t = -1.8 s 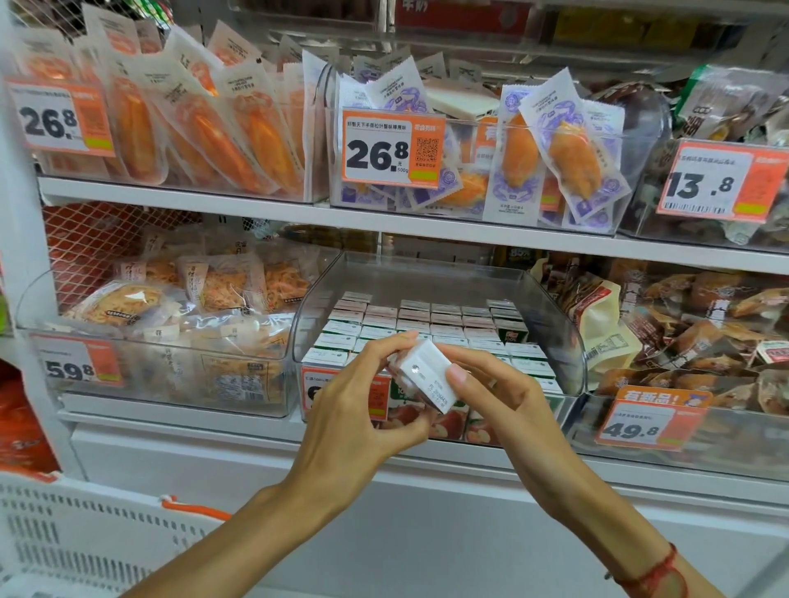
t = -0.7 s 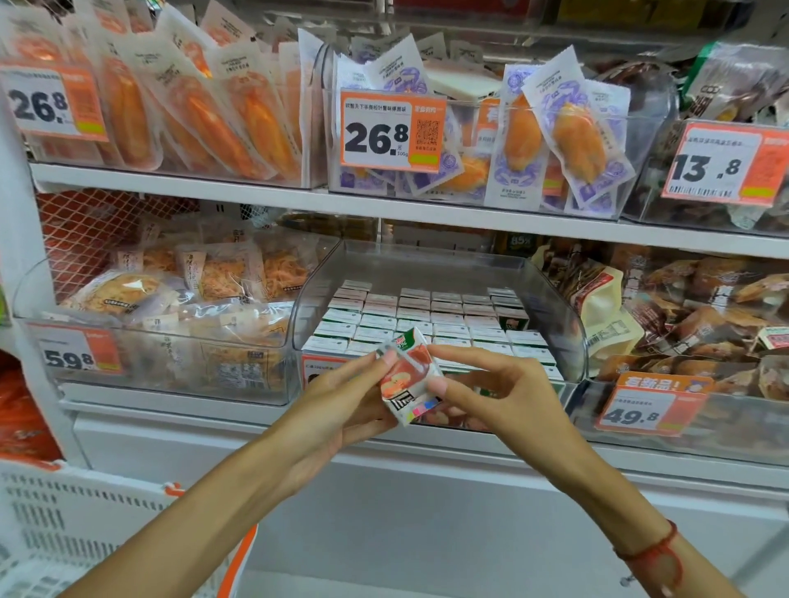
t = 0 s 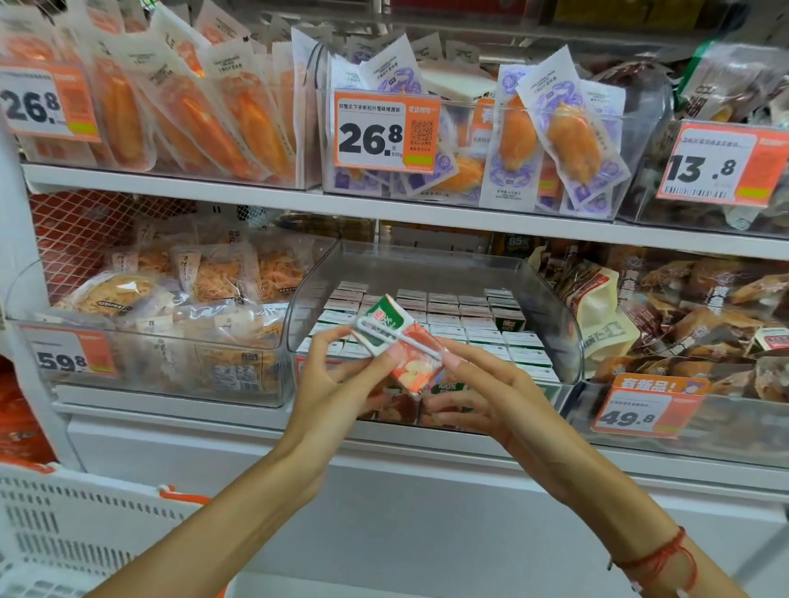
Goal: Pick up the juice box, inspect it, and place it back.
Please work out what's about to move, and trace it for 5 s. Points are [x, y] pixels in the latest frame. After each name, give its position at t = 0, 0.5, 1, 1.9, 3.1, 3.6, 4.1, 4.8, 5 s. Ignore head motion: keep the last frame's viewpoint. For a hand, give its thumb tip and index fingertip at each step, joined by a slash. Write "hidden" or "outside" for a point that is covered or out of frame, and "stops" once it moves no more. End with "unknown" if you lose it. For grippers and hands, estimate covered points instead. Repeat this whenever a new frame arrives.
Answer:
green and white apple juice box: [399, 344] [427, 352] [429, 337] [518, 306] [514, 326] stops
juice box with orange 0.8 label: [508, 318] [508, 318] [508, 318] hidden [513, 314] [514, 277] [418, 338] [407, 369] [393, 359]
left hand: [400, 346]/[370, 323] [379, 327]/[396, 356] [407, 339]/[407, 336] [516, 310]/[524, 282] [509, 315]/[505, 302] [500, 260]/[494, 252] [377, 307]/[383, 315] [388, 363]/[389, 352] [375, 353]/[378, 340]
right hand: [443, 358]/[425, 341] [433, 380]/[439, 338] [471, 372]/[458, 326] [578, 352]/[581, 329] [580, 347]/[581, 330] [581, 352]/[582, 333] [464, 327]/[451, 325] [421, 355]/[405, 353] [404, 381]/[396, 339]

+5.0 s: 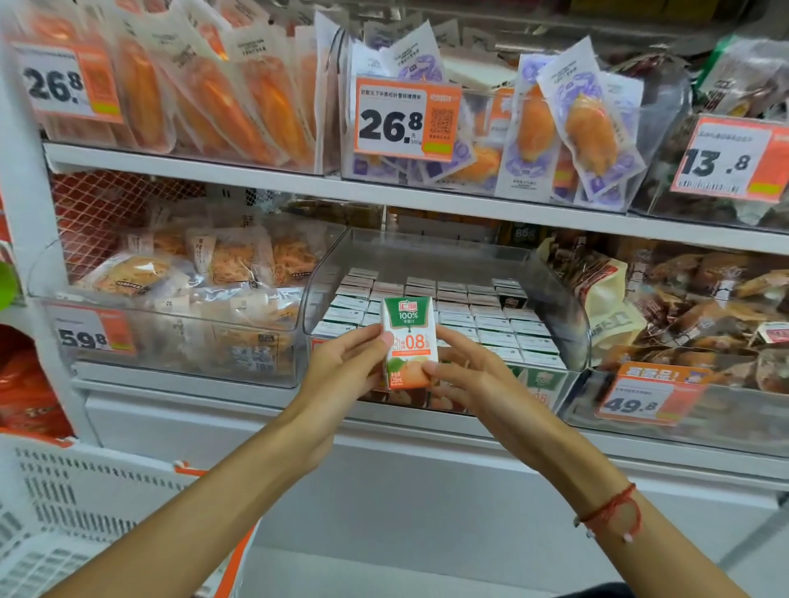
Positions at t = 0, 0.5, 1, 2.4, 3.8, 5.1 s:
juice box with orange 0.8 label: [409, 343] [409, 337] [411, 348] [413, 333] [426, 356] [448, 328]
left hand: [391, 336]/[393, 324] [389, 333]/[387, 322] [407, 325]/[404, 328] [409, 316]/[409, 323] [406, 322]/[409, 358] [424, 335]/[430, 320]
right hand: [418, 364]/[410, 324] [413, 364]/[422, 317] [425, 342]/[417, 316] [409, 360]/[426, 332] [444, 335]/[425, 337] [453, 363]/[467, 296]

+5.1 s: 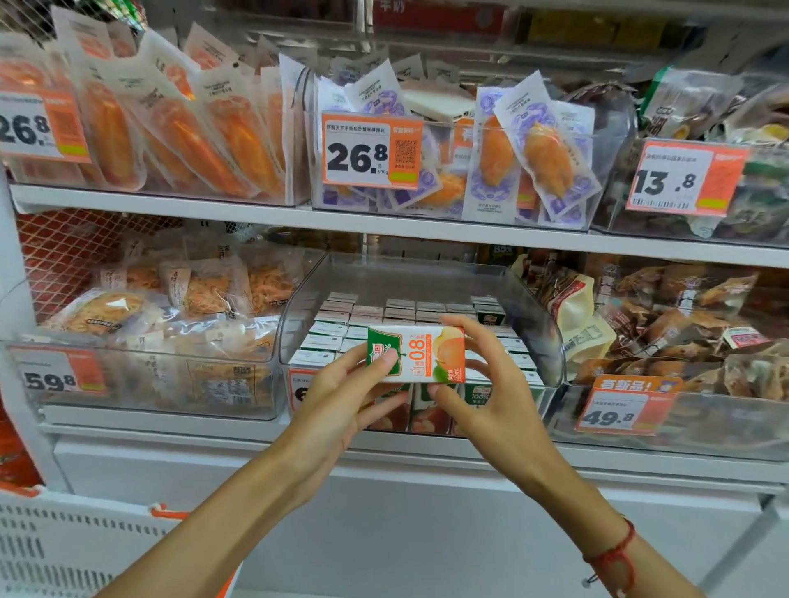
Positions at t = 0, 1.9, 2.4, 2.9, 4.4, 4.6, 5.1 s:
juice box with orange 0.8 label: [417, 354] [495, 319] stops
green and white peach juice box: [491, 313] [491, 313] [487, 309] [491, 289] [382, 370] [387, 375] [385, 404]
left hand: [396, 360]/[404, 344] [490, 317]/[493, 317] [490, 314]/[484, 302] [490, 275]/[483, 268] [374, 358]/[385, 363] [387, 364]/[378, 353] [391, 386]/[384, 369]
right hand: [429, 386]/[437, 320] [564, 342]/[560, 310] [563, 343]/[559, 312] [564, 344]/[557, 312] [390, 380]/[378, 371] [387, 389]/[399, 365] [406, 361]/[397, 397]

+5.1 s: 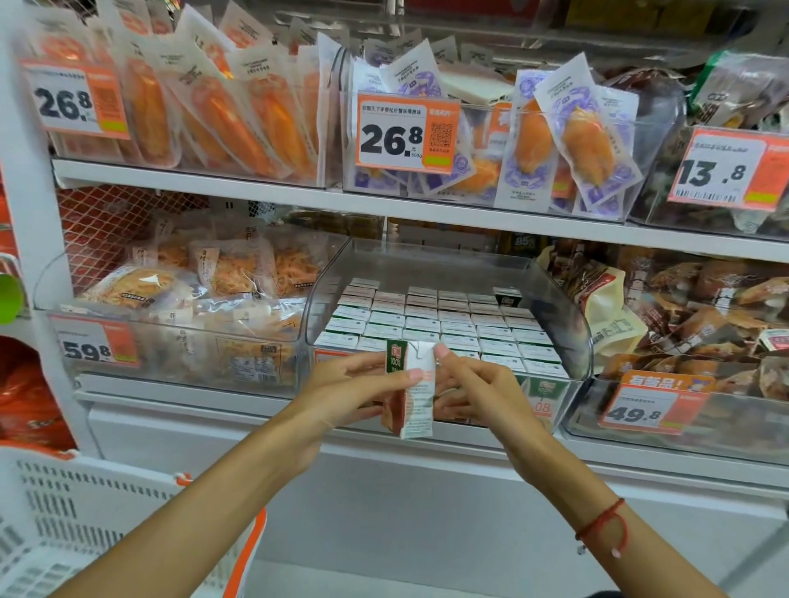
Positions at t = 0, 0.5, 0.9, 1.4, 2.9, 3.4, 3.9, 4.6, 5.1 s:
green and white peach juice box: [411, 388] [411, 352] [414, 359] [417, 361] [411, 345] [417, 377] [428, 381] [429, 349] [475, 282]
left hand: [419, 370]/[410, 354] [402, 338]/[389, 337] [404, 356]/[404, 344] [420, 344]/[425, 353] [425, 362]/[410, 308] [406, 343]/[417, 365] [415, 352]/[412, 380] [409, 333]/[407, 329] [458, 280]/[461, 289]
right hand: [433, 346]/[422, 382] [413, 376]/[421, 347] [425, 363]/[412, 356] [398, 389]/[426, 348] [432, 380]/[436, 318] [432, 360]/[419, 349] [440, 352]/[425, 369] [438, 382]/[460, 317] [560, 325]/[567, 302]

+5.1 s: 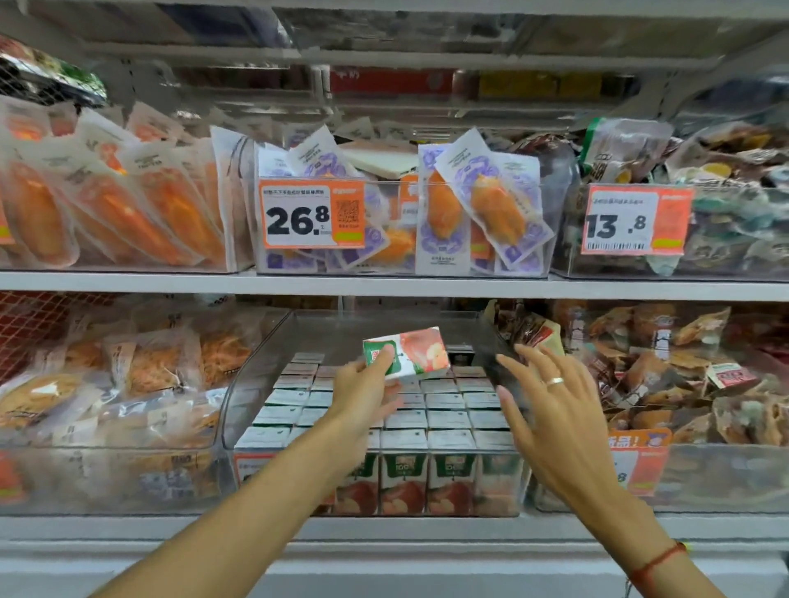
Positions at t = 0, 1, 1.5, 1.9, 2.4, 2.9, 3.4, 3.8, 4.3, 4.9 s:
green and white peach juice box: [407, 354] [464, 354] stops
green and white apple juice box: hidden [427, 353] [430, 351] [433, 349] [437, 330] [380, 439] [352, 468] [344, 432] [327, 452] [342, 435]
left hand: [392, 351]/[397, 361] [468, 364]/[463, 345] [451, 347]/[454, 340] [451, 356]/[451, 345] [433, 314]/[431, 317] [344, 378]/[347, 376] [342, 441]/[341, 438] [327, 422]/[343, 413] [339, 426]/[318, 419] [343, 421]/[331, 407]
right hand: [503, 389]/[509, 362] [534, 393]/[518, 377] stops

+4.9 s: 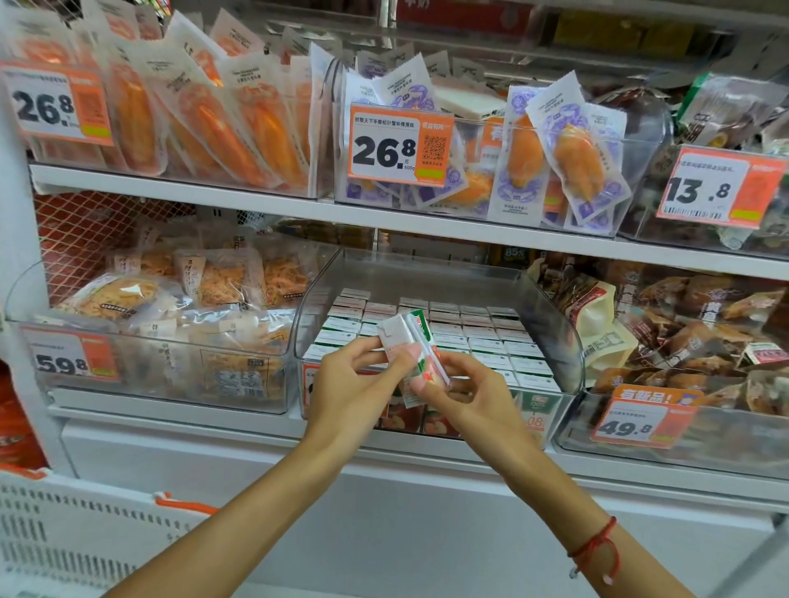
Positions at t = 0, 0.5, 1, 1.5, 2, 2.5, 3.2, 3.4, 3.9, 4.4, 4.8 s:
green and white apple juice box: [413, 355] [412, 371] [419, 363] [416, 341] [415, 340] [414, 352] [438, 379] [436, 380] [432, 389] [438, 334] [437, 347]
left hand: [413, 344]/[402, 331] [407, 359]/[407, 346] [423, 354]/[415, 346] [433, 371]/[415, 310] [421, 372]/[412, 311] [412, 346]/[395, 290] [435, 366]/[430, 391] [433, 348]/[440, 360] [430, 361]/[431, 390] [467, 378]/[409, 293] [409, 311]/[422, 341]
right hand: [411, 379]/[422, 351] [426, 371]/[419, 374] [406, 395]/[432, 363] [443, 345]/[431, 327] [447, 361]/[439, 347] [417, 397]/[412, 329] [454, 340]/[444, 352] [460, 343]/[447, 361] [455, 344]/[439, 366] [455, 337]/[440, 320] [438, 379]/[442, 336]

